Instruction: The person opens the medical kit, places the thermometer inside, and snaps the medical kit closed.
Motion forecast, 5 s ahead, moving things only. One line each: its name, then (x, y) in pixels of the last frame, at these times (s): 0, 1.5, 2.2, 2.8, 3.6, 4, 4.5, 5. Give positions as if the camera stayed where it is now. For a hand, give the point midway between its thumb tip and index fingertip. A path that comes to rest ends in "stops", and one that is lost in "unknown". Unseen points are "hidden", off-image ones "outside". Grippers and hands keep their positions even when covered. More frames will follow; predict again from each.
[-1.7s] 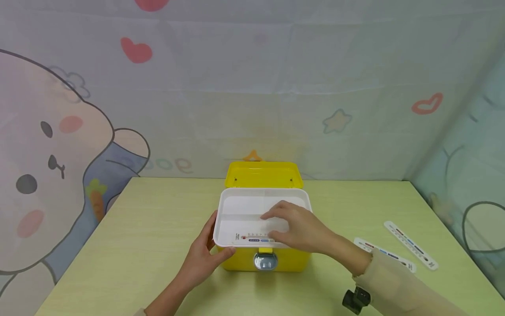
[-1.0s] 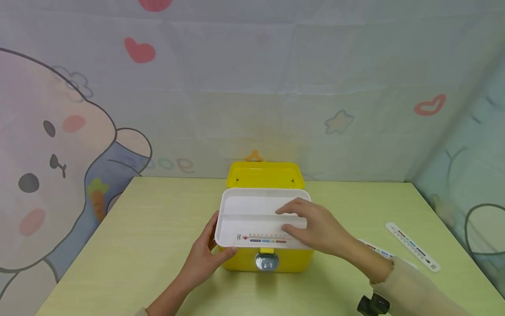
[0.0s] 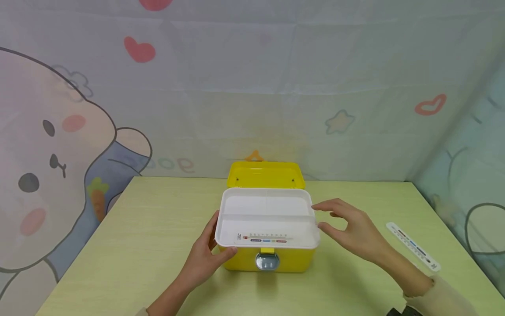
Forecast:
right hand: (310, 214) (373, 220) (386, 233) (384, 241) (377, 249) stops

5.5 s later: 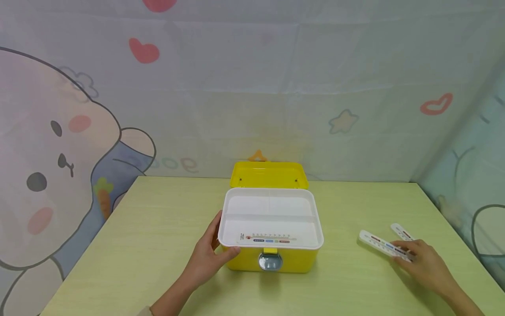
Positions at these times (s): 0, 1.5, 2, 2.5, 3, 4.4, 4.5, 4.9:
white thermometer: (389, 248) (380, 226) (374, 216) (361, 209) (350, 203) (309, 205) (305, 206) (294, 208)
right hand: (381, 247) (373, 226) (368, 217) (357, 211) (346, 204) (311, 205) (308, 206) (297, 209)

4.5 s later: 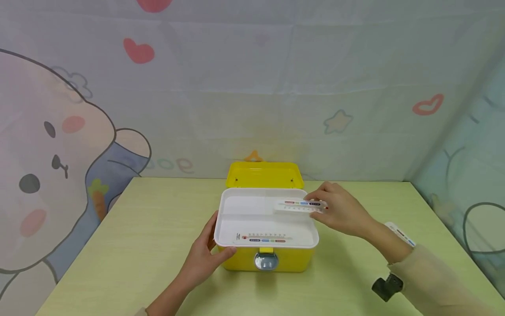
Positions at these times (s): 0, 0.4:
white thermometer: (301, 205) (290, 208)
right hand: (303, 206) (293, 208)

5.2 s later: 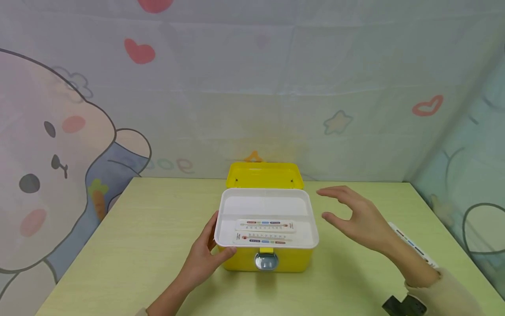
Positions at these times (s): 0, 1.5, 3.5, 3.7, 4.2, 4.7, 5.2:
right hand: (314, 202) (400, 204) (409, 228) (407, 231) (401, 235) (399, 239) (399, 241)

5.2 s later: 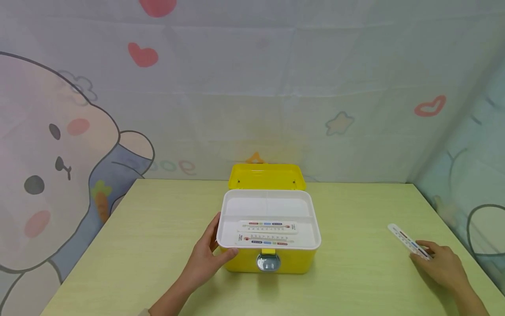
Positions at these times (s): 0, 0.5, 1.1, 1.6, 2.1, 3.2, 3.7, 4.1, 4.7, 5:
white thermometer: (415, 247) (415, 247) (415, 245) (409, 239) (398, 229) (366, 209) (350, 202) (334, 204) (316, 209) (307, 213)
right hand: (402, 242) (403, 242) (405, 241) (400, 237) (390, 231) (360, 210) (346, 205) (331, 206) (319, 210) (310, 213)

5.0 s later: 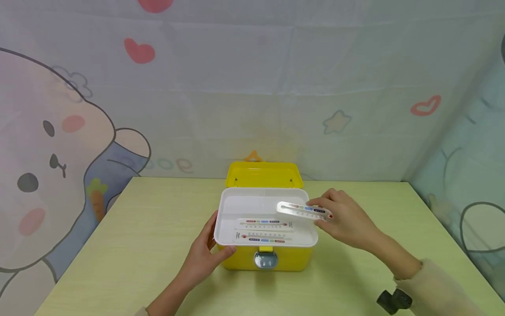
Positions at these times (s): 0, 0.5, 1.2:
white thermometer: (305, 211) (290, 217) (276, 222)
right hand: (307, 211) (295, 216) (281, 220)

